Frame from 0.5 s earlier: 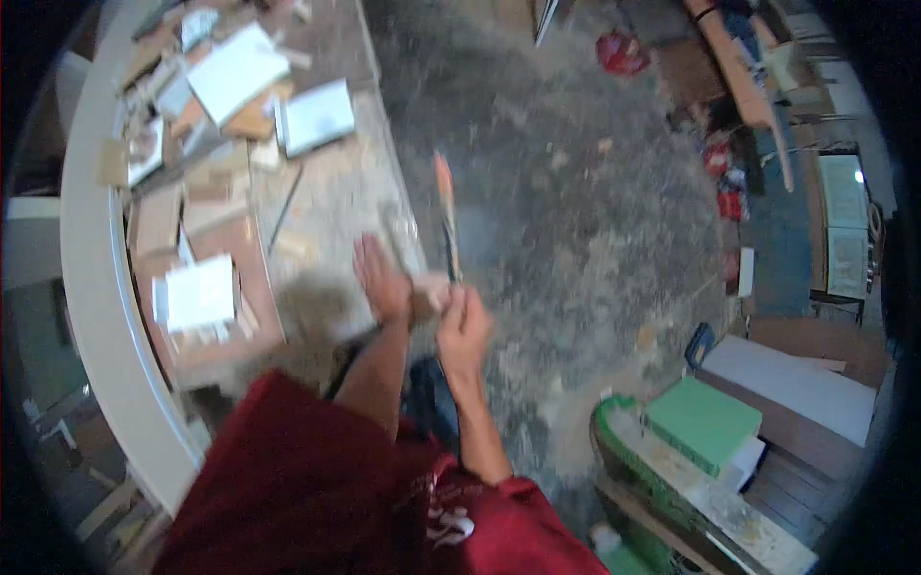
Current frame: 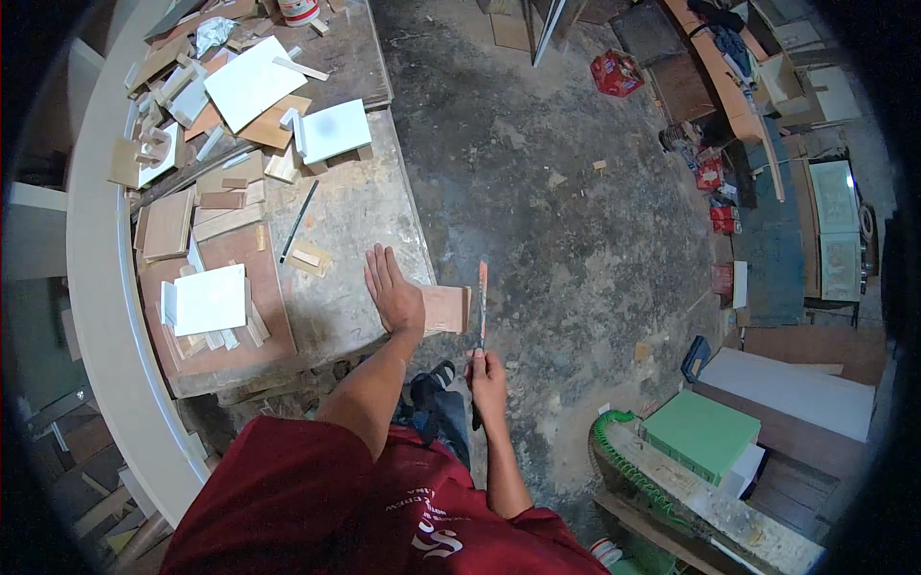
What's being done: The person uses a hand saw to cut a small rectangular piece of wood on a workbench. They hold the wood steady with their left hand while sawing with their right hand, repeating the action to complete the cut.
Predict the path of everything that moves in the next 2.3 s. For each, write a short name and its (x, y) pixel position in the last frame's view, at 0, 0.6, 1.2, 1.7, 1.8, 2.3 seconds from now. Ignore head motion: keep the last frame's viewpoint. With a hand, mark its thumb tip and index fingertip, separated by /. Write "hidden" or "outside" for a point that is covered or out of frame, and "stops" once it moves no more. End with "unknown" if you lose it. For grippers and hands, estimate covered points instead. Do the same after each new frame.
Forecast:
narrow hand saw with black handle: (481, 331) (483, 299) (418, 282) (412, 247) (428, 230) (427, 226)
small rectangular wood piece: (437, 308) (441, 305) (365, 332) (369, 309) (386, 293) (372, 317)
left hand: (397, 281)/(387, 248) (440, 324)/(423, 276) (365, 336)/(355, 289) (383, 318)/(346, 273) (397, 303)/(358, 262) (374, 310)/(362, 306)
right hand: (477, 351)/(469, 358) (458, 318)/(469, 318) (390, 325)/(413, 318) (396, 281)/(407, 279) (417, 266)/(425, 266) (446, 240)/(435, 247)

